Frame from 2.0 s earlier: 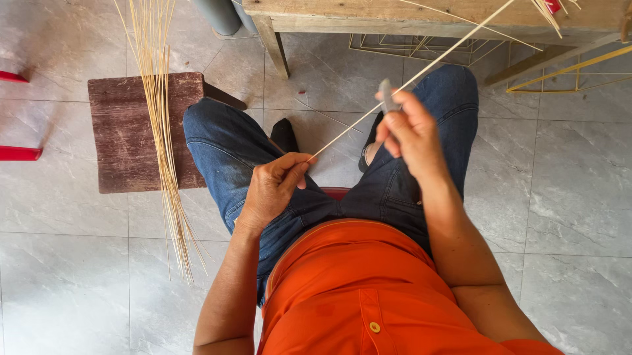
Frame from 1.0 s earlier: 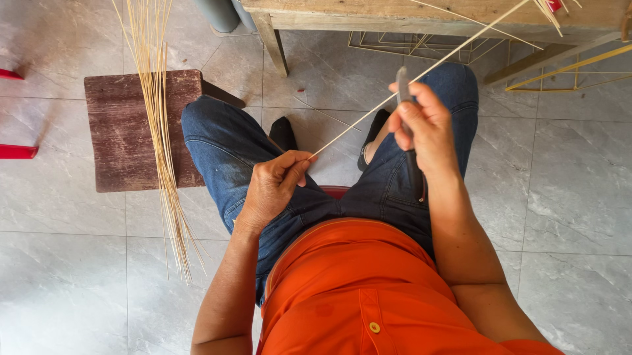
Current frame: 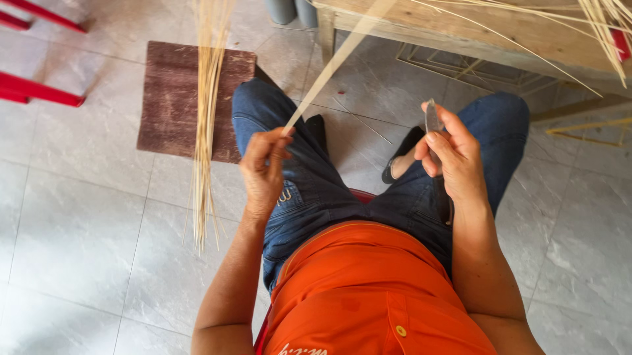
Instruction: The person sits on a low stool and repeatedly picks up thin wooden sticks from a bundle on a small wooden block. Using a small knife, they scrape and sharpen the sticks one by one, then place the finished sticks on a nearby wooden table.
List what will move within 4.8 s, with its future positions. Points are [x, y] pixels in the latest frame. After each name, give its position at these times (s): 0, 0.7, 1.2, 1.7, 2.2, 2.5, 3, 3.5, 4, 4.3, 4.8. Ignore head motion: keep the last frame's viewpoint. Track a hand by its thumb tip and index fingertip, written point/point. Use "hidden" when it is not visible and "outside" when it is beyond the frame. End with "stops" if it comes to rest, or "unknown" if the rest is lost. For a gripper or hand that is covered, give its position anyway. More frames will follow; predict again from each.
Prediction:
small knife with black handle: [440, 161] [410, 161] [423, 156] [407, 163] [401, 158] [400, 159] [403, 158] [412, 156] [408, 163] [440, 155] [524, 154]
thin wooden stick: [338, 61] [204, 89] hidden hidden hidden hidden hidden hidden hidden hidden hidden
thin wooden stick: [444, 11] [444, 11] [444, 11] [444, 11] [444, 11] outside outside [431, 34] [399, 119] [406, 127] [377, 141]
left hand: [284, 137]/[290, 129] [195, 206]/[198, 197] [210, 157]/[207, 145] [362, 22]/[368, 12] [409, 21]/[411, 13] [421, 4]/outside outside [399, 51]/[396, 53] [362, 140]/[366, 133] [344, 161]/[348, 156] [290, 173]/[298, 176]
right hand: [429, 134]/[426, 108] [397, 131]/[386, 118] [413, 124]/[402, 113] [397, 132]/[385, 127] [391, 132]/[380, 124] [389, 131]/[378, 125] [394, 129]/[389, 114] [403, 123]/[392, 113] [395, 140]/[392, 110] [435, 129]/[438, 103] [543, 117]/[560, 96]

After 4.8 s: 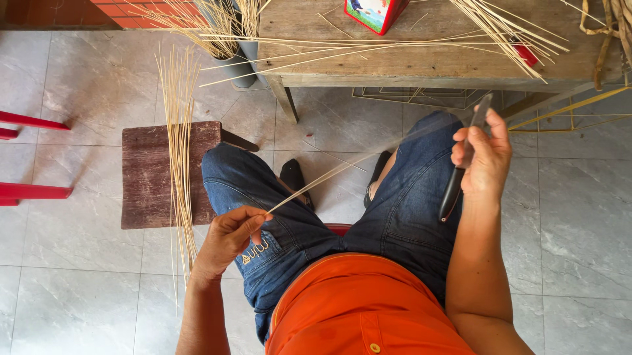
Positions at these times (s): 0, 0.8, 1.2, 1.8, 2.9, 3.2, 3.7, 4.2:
small knife with black handle: [465, 160] [416, 175] [469, 162] [377, 191] [364, 199] [407, 178] [451, 171] [367, 194]
thin wooden stick: [331, 174] [354, 161] [316, 167] [342, 170] [372, 153] [343, 169] [293, 165] [394, 138]
left hand: [262, 216]/[270, 217] [295, 197]/[303, 197] [255, 208]/[264, 208] [311, 198]/[314, 193] [313, 200]/[319, 199] [291, 204]/[297, 203] [261, 199]/[267, 196] [320, 187]/[325, 184]
right hand: [471, 126]/[479, 106] [406, 150]/[402, 131] [474, 130]/[476, 114] [362, 174]/[354, 156] [350, 187]/[341, 166] [399, 152]/[391, 138] [451, 139]/[449, 115] [350, 183]/[342, 165]

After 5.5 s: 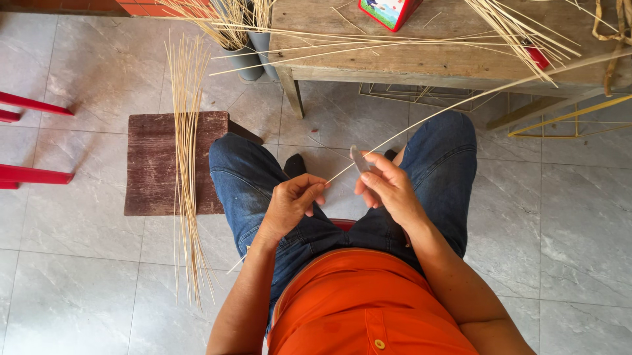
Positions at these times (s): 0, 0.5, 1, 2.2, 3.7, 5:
small knife with black handle: [378, 192] [407, 179] [389, 190] [391, 187] [387, 186] [369, 191]
thin wooden stick: [420, 122] [418, 131] [381, 137] [410, 111] [424, 118] [428, 104]
left hand: [323, 184]/[329, 184] [314, 186]/[317, 186] [330, 178]/[335, 175] [334, 180]/[336, 176] [333, 185]/[334, 183] [337, 181]/[338, 177]
right hand: [364, 175]/[356, 155] [400, 153]/[393, 139] [378, 177]/[371, 153] [379, 172]/[372, 147] [374, 170]/[366, 154] [358, 182]/[350, 164]

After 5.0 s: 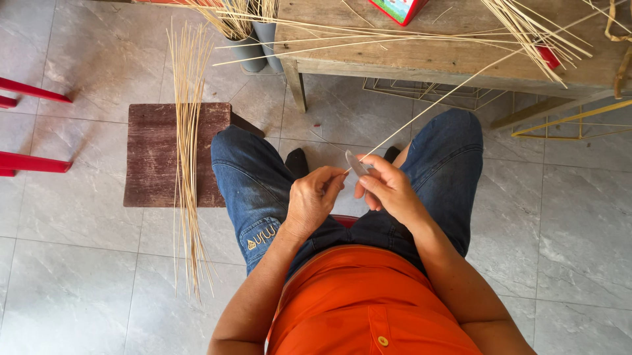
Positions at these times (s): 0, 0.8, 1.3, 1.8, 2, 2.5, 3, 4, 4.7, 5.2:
small knife with black handle: [374, 187] [365, 192] [416, 165] [391, 176] [419, 168] [391, 176] [357, 194] [362, 192] [411, 170] [371, 183]
thin wooden stick: [439, 100] [425, 95] [450, 97] [439, 97] [459, 100] [432, 99] [425, 96] [444, 106] [439, 107] [421, 101]
left hand: [342, 176]/[343, 172] [334, 183]/[338, 185] [317, 192]/[325, 200] [314, 190]/[321, 197] [302, 194]/[309, 203] [311, 192]/[317, 200] [321, 185]/[324, 192] [311, 192]/[318, 203] [308, 199]/[313, 202] [318, 192]/[324, 195]
right hand: [363, 178]/[356, 159] [352, 184]/[340, 166] [403, 142]/[393, 128] [377, 159]/[367, 145] [407, 142]/[398, 126] [377, 159]/[368, 144] [343, 188]/[330, 172] [349, 185]/[337, 170] [399, 143]/[390, 131] [361, 174]/[352, 153]

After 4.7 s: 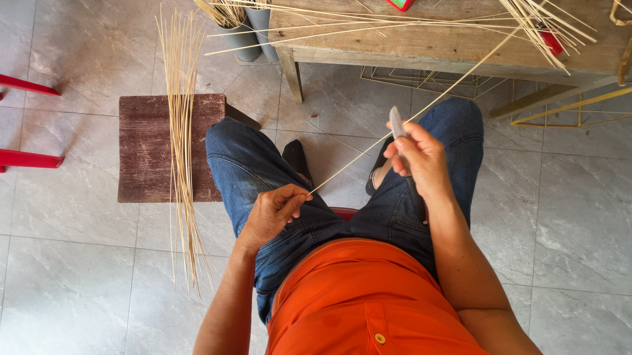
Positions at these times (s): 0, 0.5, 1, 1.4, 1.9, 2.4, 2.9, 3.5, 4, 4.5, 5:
small knife with black handle: [409, 164] [369, 177] [402, 170] [385, 173] [401, 170] [402, 167] [406, 167] [427, 156] [416, 162] [405, 166] [387, 172]
thin wooden stick: [436, 99] [419, 93] [417, 109] [414, 108] [407, 115] [421, 114] [427, 110] [306, 124] [153, 135] hidden hidden
left hand: [305, 195]/[310, 197] [315, 187]/[321, 190] [301, 196]/[308, 200] [298, 195]/[304, 199] [282, 202]/[288, 206] [276, 209]/[282, 192] [313, 186]/[319, 188] [215, 191]/[224, 186] [156, 179]/[161, 177] [176, 176]/[164, 169] [292, 74]/[295, 62]
right hand: [397, 137]/[388, 125] [358, 168]/[349, 147] [388, 150]/[381, 127] [370, 156]/[360, 141] [388, 149]/[382, 131] [391, 142]/[383, 131] [396, 139]/[387, 129] [431, 121]/[430, 109] [416, 126]/[412, 117] [400, 131]/[392, 127] [375, 142]/[365, 139]

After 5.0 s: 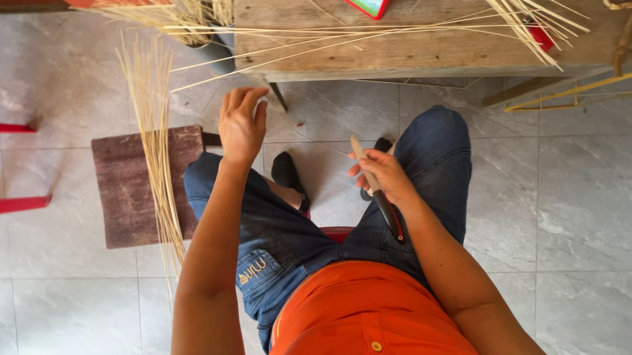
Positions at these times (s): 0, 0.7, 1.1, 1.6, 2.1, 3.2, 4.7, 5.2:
small knife with black handle: [377, 190] [374, 186] [374, 187] [371, 186] [373, 195] [453, 168] [486, 172] [380, 208]
thin wooden stick: [341, 43] [340, 44] [306, 34] [280, 42] [316, 122] [310, 185] [338, 175] [317, 168]
left hand: [264, 104]/[265, 91] [278, 69]/[281, 68] [260, 29]/[266, 34] [248, 43]/[247, 44] [270, 172]/[268, 169] [210, 238]/[212, 231] [234, 216]/[238, 212] [281, 206]/[288, 203]
right hand: [362, 161]/[351, 156] [359, 158]/[348, 152] [358, 158]/[348, 153] [358, 156]/[347, 151] [358, 172]/[347, 147] [455, 134]/[453, 118] [498, 138]/[502, 120] [366, 198]/[356, 166]

